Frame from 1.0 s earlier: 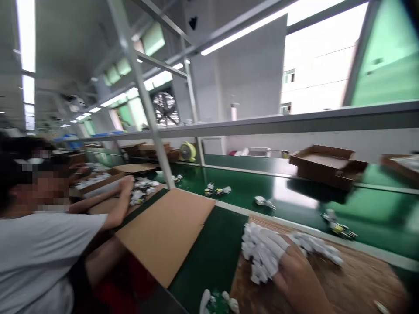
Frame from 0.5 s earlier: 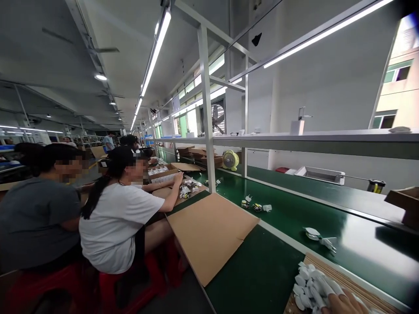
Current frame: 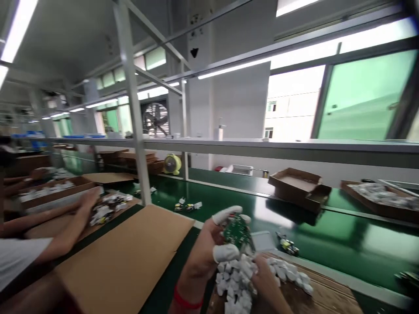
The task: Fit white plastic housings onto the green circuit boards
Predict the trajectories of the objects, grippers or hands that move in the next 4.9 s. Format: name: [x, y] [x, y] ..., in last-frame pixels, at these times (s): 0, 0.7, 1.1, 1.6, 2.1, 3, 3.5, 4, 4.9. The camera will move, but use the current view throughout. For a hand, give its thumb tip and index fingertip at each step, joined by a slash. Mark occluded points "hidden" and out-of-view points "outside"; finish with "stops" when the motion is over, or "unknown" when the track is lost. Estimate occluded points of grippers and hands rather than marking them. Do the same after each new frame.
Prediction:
green circuit board with white plug: [237, 232] [263, 241] [267, 245] [272, 256] [272, 258] [277, 248] [278, 232] [258, 222] [254, 246]
small white plastic housing: [247, 265] [273, 254] [274, 259] [278, 268] hidden hidden hidden hidden hidden
left hand: [242, 260]/[240, 211] [268, 269]/[270, 227] [274, 278]/[270, 231] [282, 298]/[288, 252] [282, 300]/[289, 248] [294, 288]/[288, 239] [263, 231]/[271, 223] [253, 231]/[258, 209] [254, 263]/[265, 226]
right hand: [246, 267]/[245, 265] [277, 263]/[268, 235] [280, 261]/[292, 223] [287, 271]/[265, 223] [287, 265]/[267, 240] [285, 256]/[272, 227] [291, 244]/[284, 255] [270, 241]/[257, 252] [270, 246]/[259, 243]

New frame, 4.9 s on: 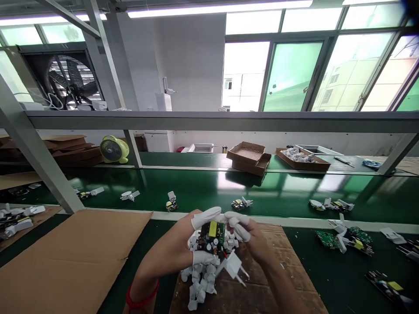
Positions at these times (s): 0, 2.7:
green circuit board with white plug: [213, 237] [137, 201]
left hand: [213, 257]/[223, 211] [162, 201]/[159, 202]
right hand: [228, 226]/[218, 225] [309, 279]/[291, 246]

